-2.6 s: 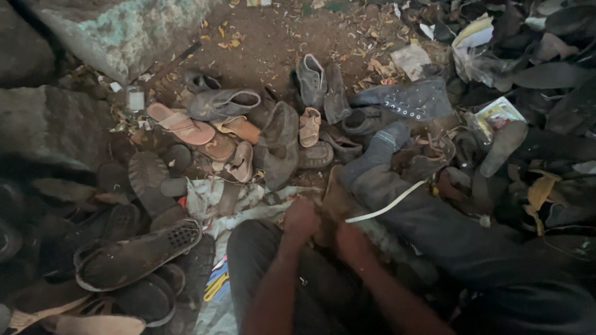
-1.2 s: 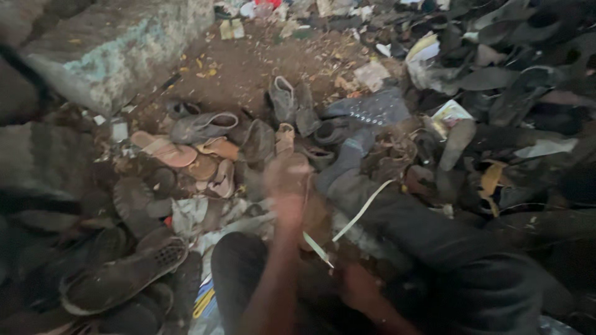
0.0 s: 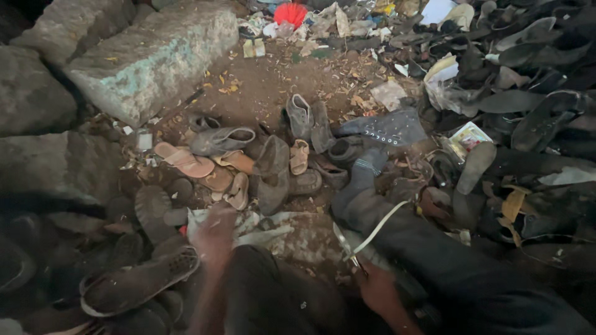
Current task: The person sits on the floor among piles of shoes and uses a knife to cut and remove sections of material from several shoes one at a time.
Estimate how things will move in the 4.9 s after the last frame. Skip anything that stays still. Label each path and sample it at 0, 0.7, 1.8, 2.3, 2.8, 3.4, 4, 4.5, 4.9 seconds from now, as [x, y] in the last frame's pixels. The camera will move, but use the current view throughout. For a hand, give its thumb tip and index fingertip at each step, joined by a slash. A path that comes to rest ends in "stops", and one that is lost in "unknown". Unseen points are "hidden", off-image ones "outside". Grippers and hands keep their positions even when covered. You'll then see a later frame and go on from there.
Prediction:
knife: [346, 247] [350, 240] hidden hidden [332, 253] [327, 258] [332, 262] [339, 271] [344, 278]
worn dark gray shoe: [272, 174] [295, 211] [311, 232] [311, 230] [314, 232] [314, 231] [315, 231] [326, 227] [327, 232]
left hand: [211, 219]/[215, 204] [291, 226]/[287, 222] [329, 231]/[321, 233] [327, 230]/[320, 232] [325, 229]/[313, 236] [322, 228]/[312, 234] [320, 249]/[317, 249] [336, 242]/[331, 240] [333, 240]/[325, 247]
right hand: [356, 271]/[358, 257] [357, 265]/[361, 257] [344, 244]/[343, 242] [346, 259]/[347, 259] [334, 262]/[336, 261] [326, 266]/[325, 260] [334, 269]/[337, 266] [343, 265]/[344, 262] [346, 283]/[344, 271]

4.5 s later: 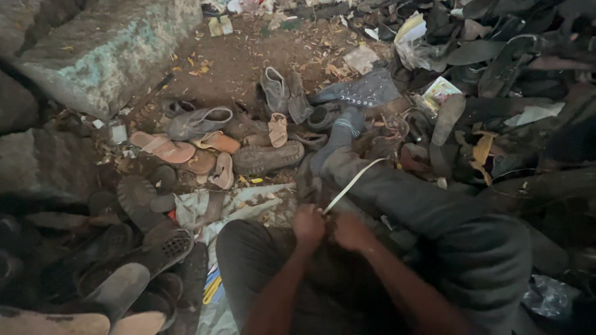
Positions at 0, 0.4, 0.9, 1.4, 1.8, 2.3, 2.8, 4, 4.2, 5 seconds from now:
knife: [329, 236] [335, 242] [343, 250] [340, 249] [336, 234] [360, 237] [346, 209] [331, 222] [331, 220] [332, 214]
worn dark gray shoe: [311, 194] [313, 199] [317, 197] [321, 190] [321, 189] [315, 196] [294, 207] [294, 200] [290, 198] [300, 190]
left hand: [323, 210]/[318, 208] [320, 208]/[314, 216] [326, 201]/[326, 205] [326, 195]/[330, 199] [335, 208]/[335, 200] [339, 219]/[339, 215] [332, 193]/[329, 189] [319, 186]/[312, 187] [314, 183]/[307, 186] [309, 199]/[308, 192]
right hand: [332, 230]/[333, 227] [337, 246]/[334, 236] [342, 257]/[344, 254] [337, 255]/[335, 249] [335, 242]/[332, 242] [357, 248]/[359, 245] [345, 215]/[346, 213] [328, 227]/[333, 221] [319, 232]/[328, 222] [330, 219]/[329, 208]

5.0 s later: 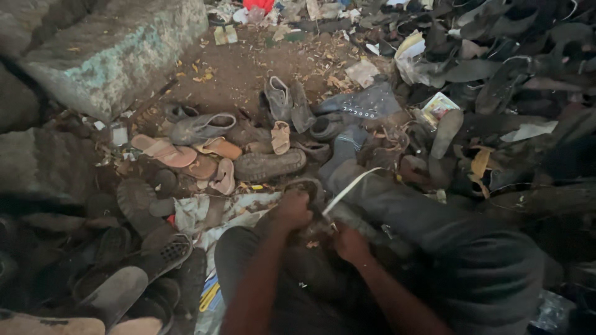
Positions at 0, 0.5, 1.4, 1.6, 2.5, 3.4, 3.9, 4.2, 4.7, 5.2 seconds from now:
knife: [332, 224] [337, 218] [335, 227] [330, 249] [333, 232] [342, 244] [331, 256] [325, 251] [340, 221] [342, 234]
worn dark gray shoe: [300, 200] [314, 197] [320, 199] [314, 193] [318, 195] [333, 197] [327, 198] [324, 195] [312, 189] [312, 196]
left hand: [309, 209]/[308, 202] [319, 206]/[319, 203] [326, 203]/[320, 206] [321, 197]/[317, 199] [323, 221]/[319, 215] [343, 209]/[341, 210] [325, 213]/[333, 204] [321, 205]/[325, 200] [310, 205]/[297, 200] [308, 208]/[299, 206]
right hand: [330, 229]/[329, 219] [333, 222]/[332, 211] [336, 238]/[336, 229] [333, 251]/[333, 238] [333, 237]/[329, 226] [342, 258]/[347, 256] [327, 272]/[330, 272] [321, 270]/[321, 274] [340, 227]/[340, 217] [338, 240]/[343, 235]

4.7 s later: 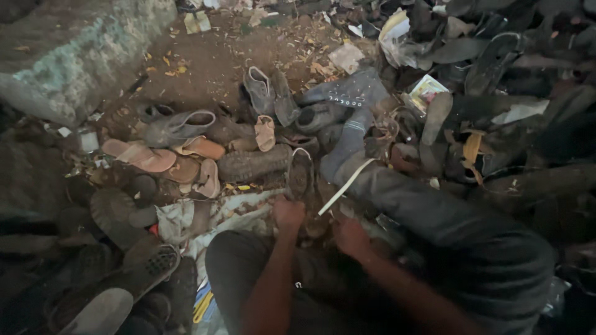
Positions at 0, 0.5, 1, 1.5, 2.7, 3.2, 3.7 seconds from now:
knife: [332, 215] [335, 228] [338, 241] [341, 255] [358, 229] [351, 236] [339, 232]
worn dark gray shoe: [302, 184] [302, 191] [282, 202] [248, 220] [296, 187] stops
left hand: [300, 200]/[287, 197] [299, 204]/[290, 202] [286, 213]/[283, 213] [254, 232]/[245, 230] [322, 207]/[306, 202] [319, 218]/[306, 209] [309, 204]/[299, 202]
right hand: [333, 222]/[332, 210] [332, 234]/[336, 228] [327, 239]/[326, 233] [358, 267]/[353, 256] [368, 240]/[367, 238] [364, 245]/[363, 245] [355, 246]/[352, 237]

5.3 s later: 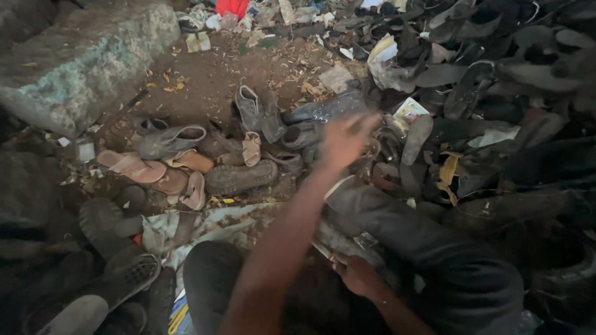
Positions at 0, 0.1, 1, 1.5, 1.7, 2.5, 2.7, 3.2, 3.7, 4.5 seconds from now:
knife: [324, 251] [323, 250] [327, 248] [335, 257] [317, 259] [316, 266] [316, 268] [315, 272] [330, 267] [342, 241]
flat dark insole: hidden hidden hidden [290, 190] [266, 119] [455, 127] stops
brown strappy sandal: [366, 154] [366, 154] [366, 154] [366, 154] [366, 154] [368, 147] [366, 144] [270, 83] [250, 219] [283, 209]
left hand: [370, 127]/[367, 125] [307, 175]/[302, 170] [55, 296]/[3, 310] [286, 183]/[278, 179] [273, 129]/[266, 117] [368, 168]/[366, 159] [373, 159]/[369, 155] [292, 83]/[282, 99] [260, 221]/[257, 218] [279, 208]/[271, 200]
right hand: [332, 261]/[331, 260] [332, 261]/[331, 258] [339, 264]/[342, 262] [342, 275]/[344, 267] [329, 277]/[327, 260] [317, 285]/[317, 280] [316, 286]/[313, 278] [324, 286]/[321, 269] [331, 276]/[330, 262] [349, 260]/[349, 249]

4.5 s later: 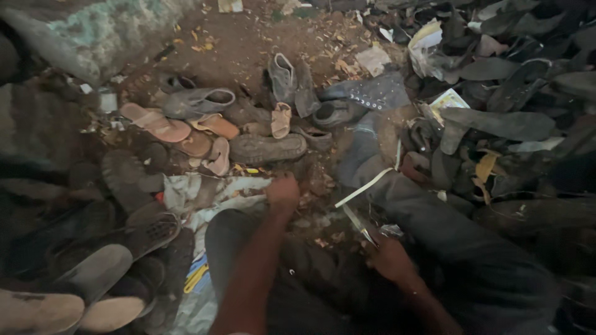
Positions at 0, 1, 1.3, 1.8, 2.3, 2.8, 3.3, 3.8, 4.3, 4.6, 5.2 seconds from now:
knife: [359, 225] [371, 225] [373, 223] [356, 200] [348, 197] [349, 205] [357, 210] [359, 217] [359, 216] [360, 217] [359, 226]
brown strappy sandal: [303, 186] [306, 192] [304, 195] [305, 198] [304, 199] [303, 203] [308, 197] stops
left hand: [298, 185]/[290, 176] [340, 207]/[333, 196] [344, 207]/[336, 189] [343, 203]/[337, 196] [342, 204]/[336, 199] [344, 206]/[339, 206] [345, 205]/[343, 203] [348, 202]/[345, 199] [347, 200]/[344, 196] [352, 205]/[347, 197] [348, 196]/[343, 190]
right hand: [365, 244]/[365, 235] [376, 240]/[376, 229] [377, 239]/[379, 228] [369, 221]/[368, 210] [368, 218]/[359, 199] [374, 235]/[368, 215] [366, 236]/[366, 217] [371, 245]/[371, 237] [366, 242]/[367, 226] [369, 243]/[367, 234] [362, 254]/[361, 236]

